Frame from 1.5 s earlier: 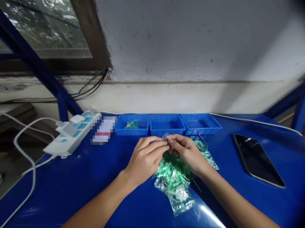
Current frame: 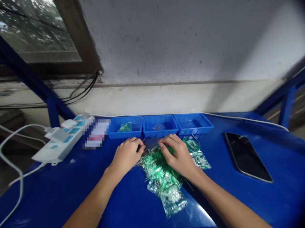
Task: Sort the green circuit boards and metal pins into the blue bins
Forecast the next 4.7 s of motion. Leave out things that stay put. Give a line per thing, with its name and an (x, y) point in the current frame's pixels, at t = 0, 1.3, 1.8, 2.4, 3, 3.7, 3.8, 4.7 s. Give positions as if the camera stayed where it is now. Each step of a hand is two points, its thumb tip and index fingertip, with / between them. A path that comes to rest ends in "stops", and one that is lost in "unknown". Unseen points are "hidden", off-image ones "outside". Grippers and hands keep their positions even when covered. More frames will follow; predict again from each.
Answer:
small clear bag of pins: (151, 144) (153, 141) (160, 130) (155, 127) (155, 127) hidden hidden hidden
small clear bag of pins: hidden hidden (147, 147) (157, 137) (158, 137) (156, 125) stops
left hand: (143, 145)/(143, 146) (147, 138)/(149, 137) (143, 153)/(143, 148) (152, 146)/(156, 148) (150, 145)/(156, 142) (170, 179)/(165, 161) (178, 199)/(174, 168) (155, 151)/(155, 138)
right hand: (162, 144)/(158, 145) (158, 148)/(160, 139) (167, 129)/(167, 121) (157, 141)/(155, 143) (160, 137)/(161, 144) (166, 133)/(165, 128) (163, 137)/(161, 132) (162, 131)/(159, 130)

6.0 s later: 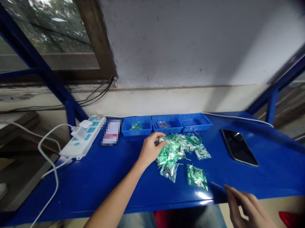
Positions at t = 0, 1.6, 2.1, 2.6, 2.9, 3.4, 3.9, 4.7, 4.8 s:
bagged green circuit board: (169, 171) hidden hidden hidden (157, 180) (168, 166) (178, 190) (171, 130) (184, 104)
left hand: (166, 142)/(166, 137) (163, 167)/(162, 153) unknown
right hand: (223, 195)/(223, 186) (190, 180)/(185, 174) (169, 188)/(164, 174) (164, 194)/(161, 180) (164, 204)/(158, 188) (174, 170)/(173, 178) (192, 191)/(184, 178) (176, 129)/(174, 125) (188, 103)/(186, 97)

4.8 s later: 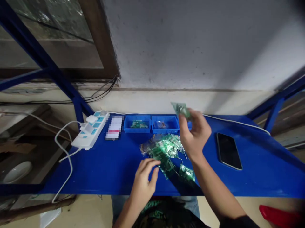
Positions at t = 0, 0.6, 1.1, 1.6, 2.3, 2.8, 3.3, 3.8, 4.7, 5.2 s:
bagged green circuit board: (187, 174) (186, 168) (185, 165) (179, 158) (153, 171) (149, 165) (136, 125) (136, 125) (136, 125) hidden
bagged green circuit board: (181, 110) (137, 125) (137, 125) (137, 125) (137, 125) (137, 125) hidden hidden hidden hidden
bagged green circuit board: hidden hidden hidden hidden (168, 168) (168, 164) (168, 159) (148, 177) (147, 160) (136, 125)
left hand: (157, 168)/(162, 163) (182, 170)/(187, 160) (185, 170)/(186, 163) (183, 156)/(188, 154) (140, 181)/(146, 181) (137, 162)/(140, 160) (143, 165)/(147, 163) (146, 183)/(149, 176) (141, 154)/(143, 151) (139, 154)/(145, 147)
right hand: (180, 117)/(179, 111) (179, 152)/(177, 140) (188, 170)/(190, 166) (198, 161)/(186, 160) (156, 175)/(155, 168) (154, 171)/(147, 167) (167, 163)/(163, 161) (158, 184)/(149, 174) (158, 168)/(150, 157) (155, 169)/(152, 157)

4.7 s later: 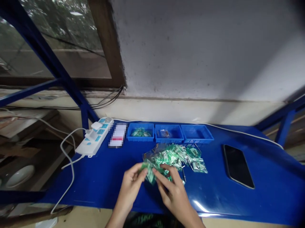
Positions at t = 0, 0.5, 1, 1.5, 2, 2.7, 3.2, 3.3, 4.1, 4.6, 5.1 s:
bagged green circuit board: (151, 170) (140, 132) (140, 132) (140, 132) (140, 132) (140, 132) (140, 132) (140, 132) hidden hidden hidden
bagged green circuit board: hidden hidden hidden hidden hidden (150, 152) (153, 142) (153, 139) (143, 129) (141, 133) (141, 133)
left hand: (145, 165)/(147, 161) (142, 164)/(149, 157) (140, 169)/(148, 173) (140, 169)/(148, 172) (142, 168)/(150, 173) (146, 156)/(147, 157) (148, 141)/(151, 137) (151, 143)/(150, 135) (144, 131)/(142, 128) (153, 153)/(152, 148) (149, 146)/(147, 147)
right hand: (162, 181)/(154, 169) (159, 181)/(156, 168) (166, 177)/(164, 167) (166, 178)/(164, 168) (164, 177)/(162, 166) (165, 169)/(162, 164) (159, 147)/(154, 143) (160, 149)/(155, 143) (166, 147)/(162, 137) (188, 139)/(186, 135) (162, 149)/(159, 151)

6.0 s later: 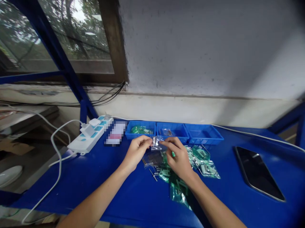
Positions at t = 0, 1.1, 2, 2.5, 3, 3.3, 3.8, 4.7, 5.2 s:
small clear bag of pins: (157, 143) (167, 133) (169, 133) (169, 133) (169, 133) hidden hidden hidden hidden
small clear bag of pins: hidden (152, 155) (156, 142) (158, 138) (201, 119) (169, 132) stops
small clear bag of pins: hidden hidden hidden hidden hidden (155, 154) (156, 149) (156, 139) (198, 120)
left hand: (152, 139)/(153, 143) (149, 150)/(148, 150) (151, 137)/(155, 141) (152, 140)/(153, 138) (156, 146)/(155, 142) (156, 154)/(153, 149) (158, 148)/(156, 144) (153, 143)/(153, 143) (157, 148)/(160, 148)
right hand: (168, 147)/(159, 143) (171, 138)/(169, 138) (163, 145)/(158, 142) (163, 142)/(159, 145) (194, 127)/(192, 127) (179, 135)/(181, 127) (160, 145)/(160, 150) (163, 145)/(160, 146) (198, 127)/(195, 127)

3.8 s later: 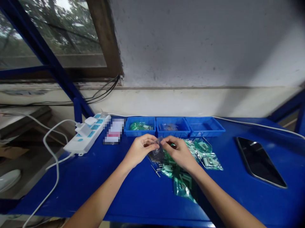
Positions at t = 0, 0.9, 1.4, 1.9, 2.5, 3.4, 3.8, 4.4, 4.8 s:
small clear bag of pins: (157, 146) (156, 135) (200, 113) (170, 127) (170, 127) (170, 127) hidden hidden hidden
metal pin: hidden hidden hidden (159, 162) (158, 149) (198, 121) (196, 124) (196, 124) hidden
metal pin: hidden hidden hidden hidden hidden hidden (157, 162) (153, 157) (156, 152)
left hand: (159, 145)/(157, 141) (153, 139)/(153, 140) (158, 145)/(161, 144) (157, 163)/(159, 165) (155, 148)/(157, 152) (162, 170)/(158, 168) (154, 166)/(154, 167) (148, 157)/(148, 161) (154, 153)/(154, 155)
right hand: (161, 141)/(161, 146) (164, 141)/(161, 142) (200, 121)/(197, 121) (172, 139)/(169, 133) (162, 150)/(159, 147) (197, 125)/(198, 123) (173, 137)/(173, 131) (159, 161)/(154, 146) (160, 152)/(158, 153)

